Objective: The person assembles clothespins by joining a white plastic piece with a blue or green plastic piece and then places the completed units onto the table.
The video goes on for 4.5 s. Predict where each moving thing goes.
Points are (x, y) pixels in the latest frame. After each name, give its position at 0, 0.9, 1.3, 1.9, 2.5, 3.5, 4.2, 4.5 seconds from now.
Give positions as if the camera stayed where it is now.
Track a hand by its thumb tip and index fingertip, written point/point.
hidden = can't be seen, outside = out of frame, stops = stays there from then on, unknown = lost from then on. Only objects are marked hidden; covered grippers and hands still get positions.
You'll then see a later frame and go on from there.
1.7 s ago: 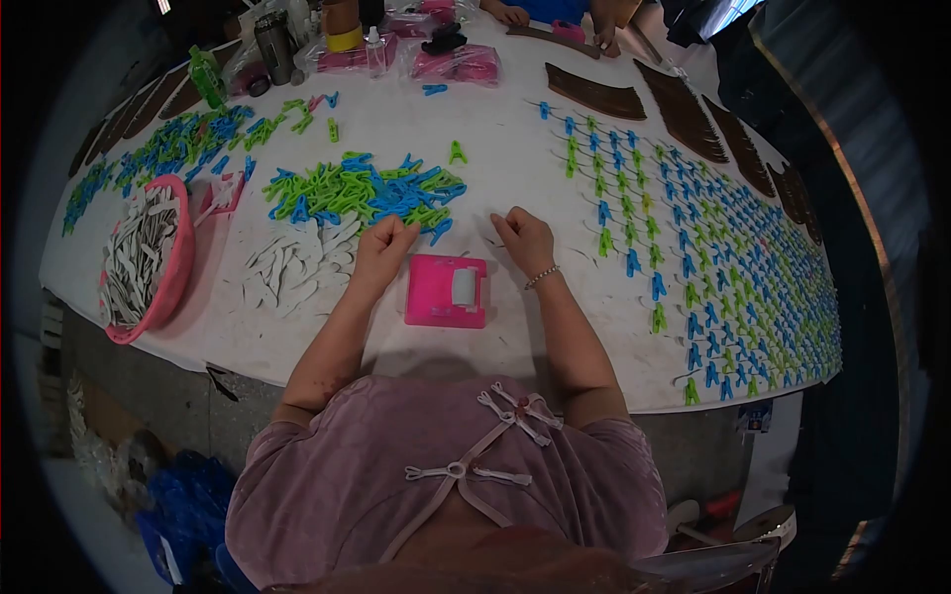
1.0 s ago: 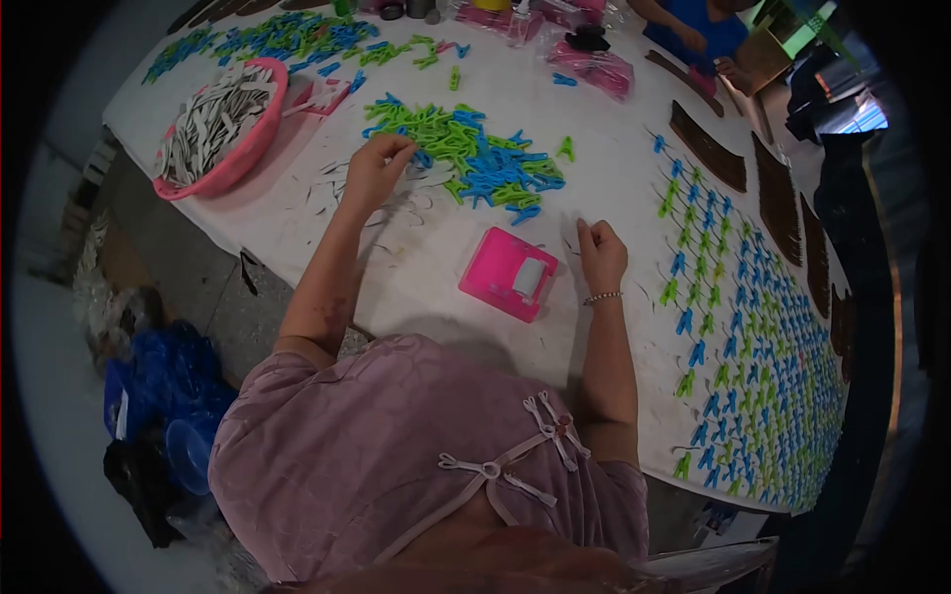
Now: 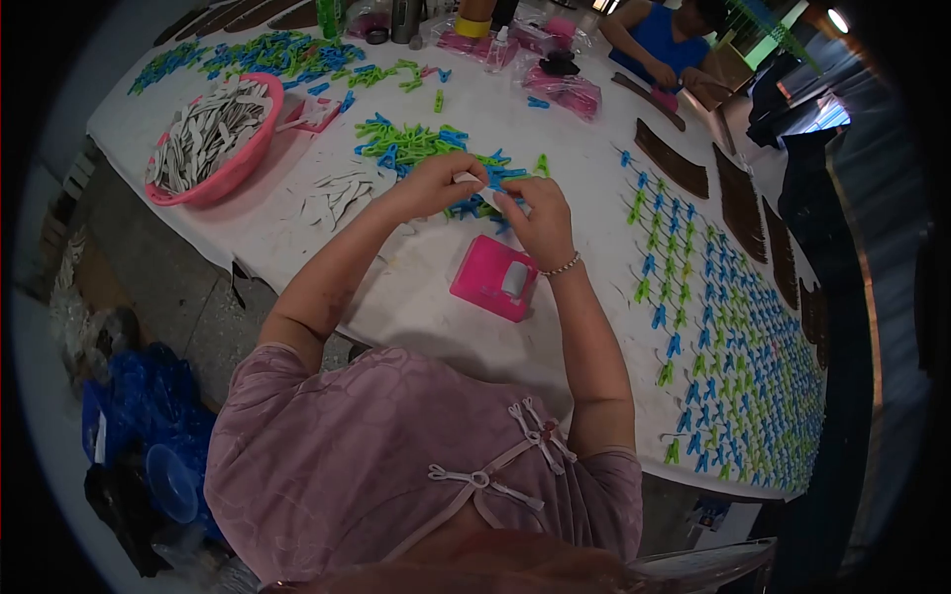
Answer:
white rounded strip: (481, 187) (512, 268) (519, 271) (540, 269) (511, 265) (541, 275) (486, 186) (481, 188)
green clothespin: (499, 208) (499, 208) (499, 208) (499, 208) (499, 208) (499, 208) (516, 210) (539, 221)
left hand: (479, 188)/(482, 181) (506, 254)/(510, 250) (497, 265)/(498, 258) (515, 275)/(517, 270) (509, 262)/(514, 247) (525, 284)/(533, 270) (493, 220)/(490, 193) (493, 224)/(497, 199)
right hand: (497, 204)/(503, 181) (522, 274)/(524, 262) (532, 284)/(534, 275) (546, 273)/(555, 253) (516, 275)/(523, 252) (555, 282)/(557, 258) (509, 212)/(517, 203) (545, 217)/(551, 214)

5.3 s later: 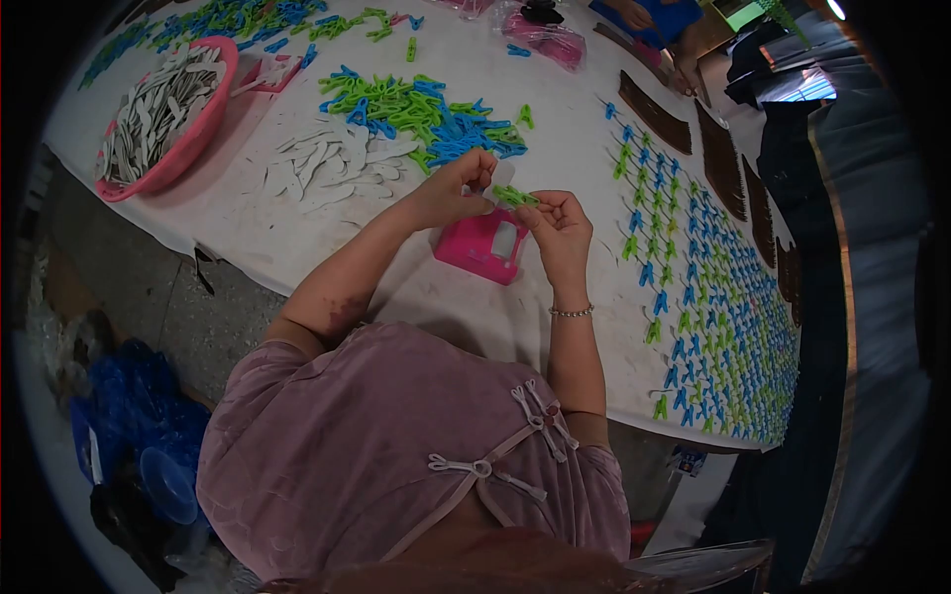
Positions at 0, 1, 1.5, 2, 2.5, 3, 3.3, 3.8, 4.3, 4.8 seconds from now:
white rounded strip: (499, 183) (650, 196) (654, 200) (640, 246) stops
green clothespin: (514, 196) (622, 185) (623, 189) stops
white rounded strip: hidden hidden hidden (406, 149) (425, 136) (513, 210) (506, 228) (510, 235) (538, 235) (518, 227)
curved white strip: hidden hidden hidden (548, 218) (549, 215) (546, 233) (545, 244) (542, 264) stops
left hand: (490, 209)/(495, 178) (480, 158)/(479, 125) (475, 151)/(474, 124) (408, 129)/(407, 123) (427, 122)/(422, 113) (504, 191)/(512, 181) (499, 211)/(508, 206) (484, 226)/(488, 219) (506, 237)/(506, 231) (506, 236)/(507, 223)
right hand: (522, 207)/(532, 197) (613, 192)/(608, 188) (618, 194)/(609, 190) (571, 209)/(572, 207) (561, 208)/(561, 203) (522, 232)/(525, 220) (517, 238)/(518, 225) (529, 253)/(531, 242) (551, 241)/(555, 226) (512, 240)/(526, 211)

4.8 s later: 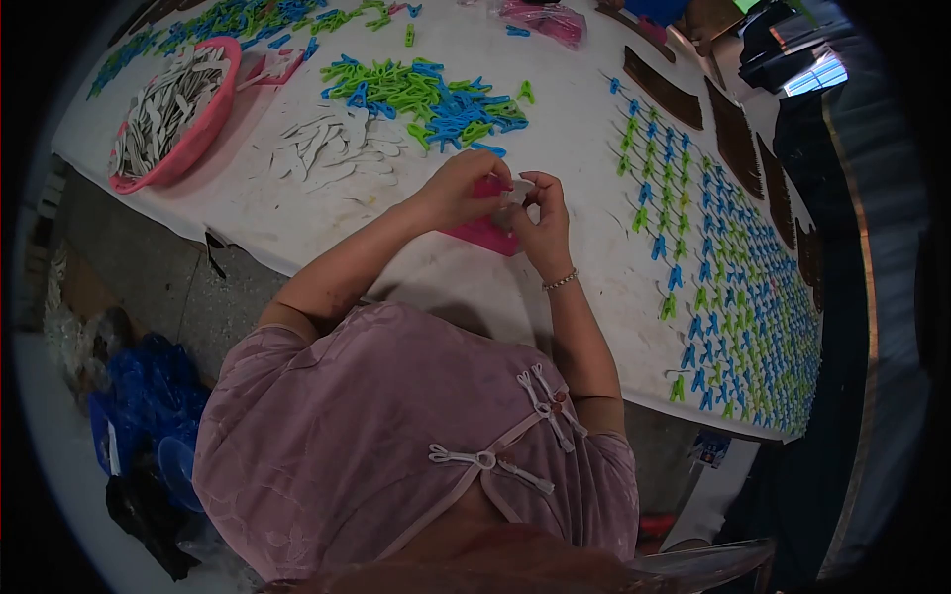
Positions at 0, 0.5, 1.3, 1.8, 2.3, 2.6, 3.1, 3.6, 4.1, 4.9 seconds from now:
white rounded strip: (516, 193) (509, 204) (540, 187) (474, 122) (485, 132) (496, 149) (499, 160) (580, 167) (619, 184) (617, 181)
blue clothespin: (490, 150) (490, 150) (490, 150) (487, 153) (540, 153) (546, 169) (517, 174) (596, 176) (624, 191) (621, 190)
curved white strip: (541, 230) (540, 229) hidden hidden hidden hidden hidden hidden hidden (576, 203)
left hand: (503, 202)/(503, 189) (486, 201)/(492, 183) (512, 205)/(523, 186) (475, 146)/(469, 117) (480, 158)/(483, 129) (489, 176)/(491, 143) (492, 185)/(497, 152) (490, 160)/(493, 131) (485, 153)/(489, 127) (301, 479)/(729, 426)
right hand: (511, 207)/(523, 177) (523, 219)/(529, 196) (557, 198)/(562, 171) (490, 162)/(481, 157) (544, 146)/(549, 138) (556, 187)/(564, 165) (528, 194)/(535, 175) (602, 187)/(593, 188) (623, 193)/(619, 196) (598, 189)/(593, 190)

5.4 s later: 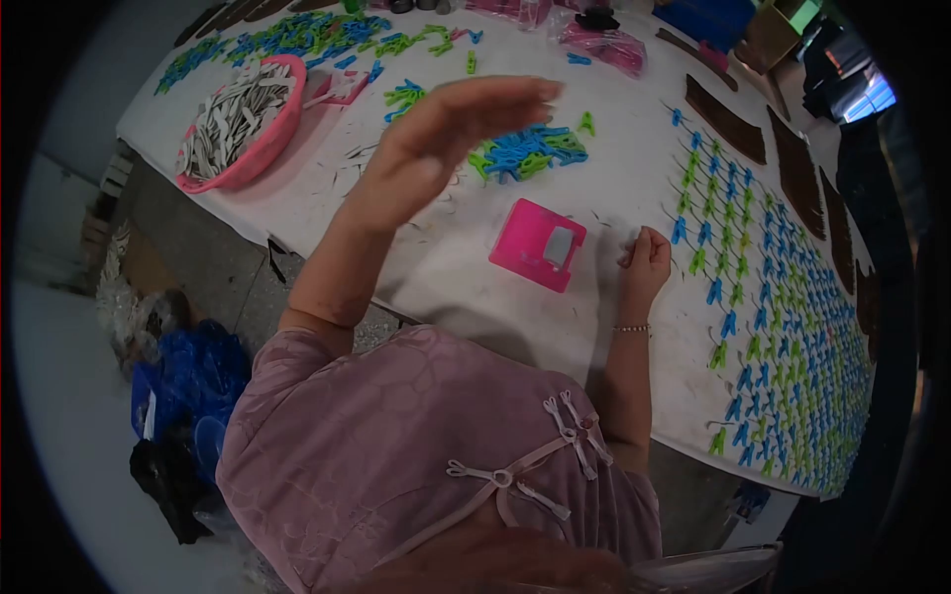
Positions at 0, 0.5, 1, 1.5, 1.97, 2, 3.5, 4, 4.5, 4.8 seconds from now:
white rounded strip: hidden (417, 158) (513, 197) (552, 220) (554, 233) (555, 233) (563, 242) (586, 244) (560, 194) (547, 177)
curved white strip: (624, 245) (598, 229) (563, 210) (576, 237) (587, 260) (587, 261) (589, 266) hidden hidden hidden
left hand: (459, 144)/(523, 108) (423, 171)/(415, 156) (481, 177)/(488, 171) (538, 205)/(545, 200) (529, 225)/(531, 219) (530, 228)/(532, 221) (539, 238)/(546, 221) (557, 250)/(566, 232) (546, 208)/(544, 183) (537, 201)/(534, 172)

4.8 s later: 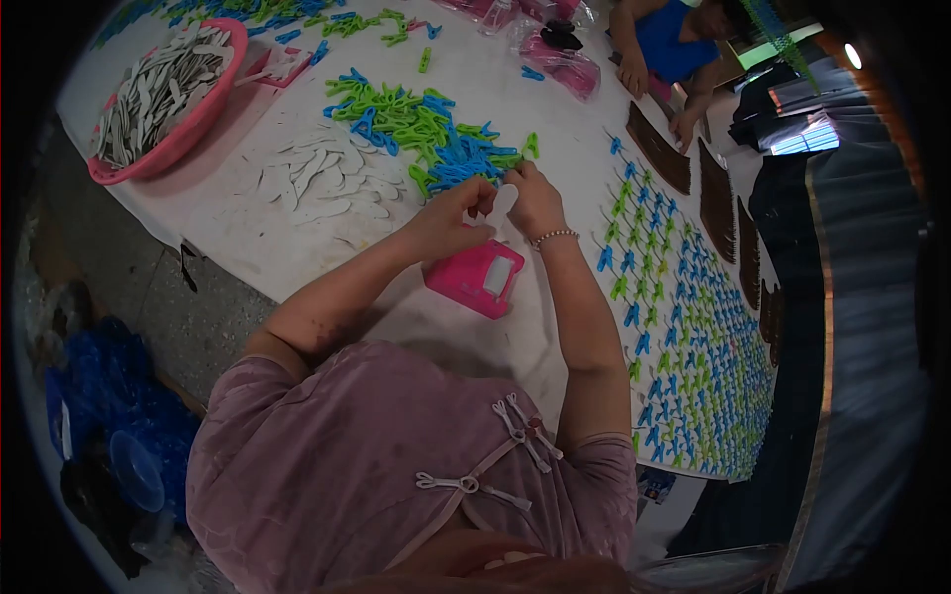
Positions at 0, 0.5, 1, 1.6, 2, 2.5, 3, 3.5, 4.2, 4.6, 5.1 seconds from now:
white rounded strip: (501, 209) (496, 212) (503, 224) (558, 288) (618, 334) stops
blue clothespin: hidden (557, 234) (520, 244) (573, 296) (622, 344) stops
white rounded strip: hidden hidden hidden hidden hidden (394, 186) (396, 152) (521, 236) (501, 267) (505, 273) (539, 280)
curved white strip: hidden hidden hidden hidden hidden hidden (597, 342) hidden hidden (531, 302) hidden
left hand: (489, 234)/(489, 204) (491, 242)/(498, 211) (494, 253)/(501, 220) (486, 222)/(498, 190) (390, 188)/(398, 167) (384, 192)/(390, 172) (402, 158)/(405, 143) (509, 203)/(522, 206) (491, 255)/(501, 249) (482, 264)/(486, 257) (504, 278)/(508, 271)
right hand: (514, 190)/(510, 182) (565, 251)/(578, 229) (531, 266)/(541, 245) (589, 319)/(581, 316) (628, 359)/(621, 356) (631, 356)/(624, 353) (619, 333)/(611, 332) (537, 268)/(548, 254) (508, 276)/(511, 264) (521, 289)/(522, 279) (546, 285)/(554, 271)

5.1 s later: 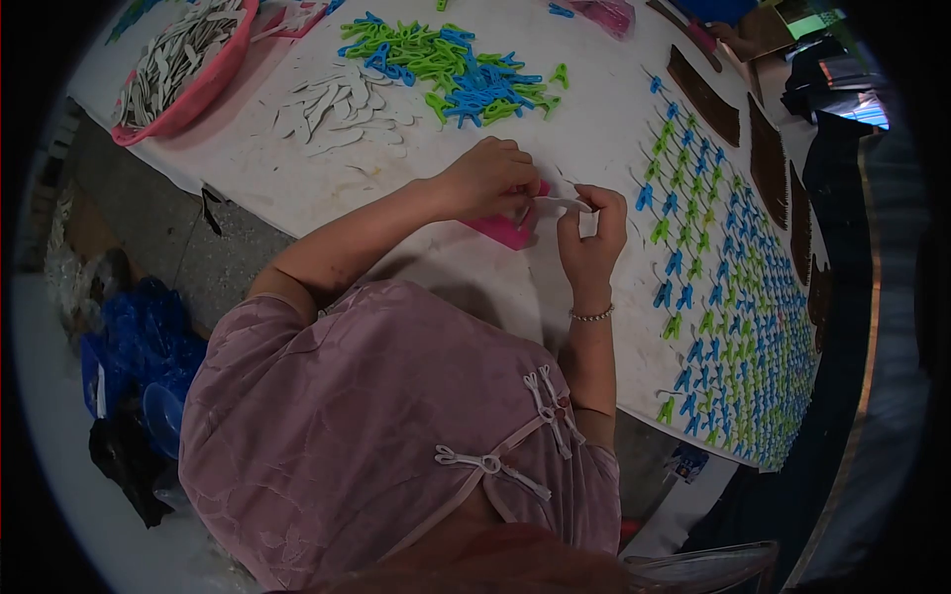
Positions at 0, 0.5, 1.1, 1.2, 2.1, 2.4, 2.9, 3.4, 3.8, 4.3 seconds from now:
white rounded strip: (560, 203) (531, 188) (524, 197) (524, 197) (516, 128) (506, 117) (515, 136) (542, 154) (641, 311) (659, 344)
green clothespin: hidden hidden hidden hidden (546, 103) (563, 130) (540, 158) (556, 170) (648, 331) (662, 356)
left hand: (522, 201)/(527, 193) (521, 191)/(526, 177) (502, 193)/(510, 175) (502, 193)/(512, 176) (501, 146)/(502, 115) (498, 144)/(500, 108) (503, 167)/(514, 125) (507, 162)/(525, 120) (477, 103)/(488, 83) (371, 113)/(373, 91)
right hand: (568, 208)/(576, 192) (527, 199)/(543, 171) (540, 216)/(548, 194) (542, 216)/(550, 193) (542, 138)/(543, 120) (561, 137)/(576, 130) (552, 181)/(576, 170) (568, 196)/(575, 191) (649, 347)/(639, 341) (663, 371)/(655, 365)

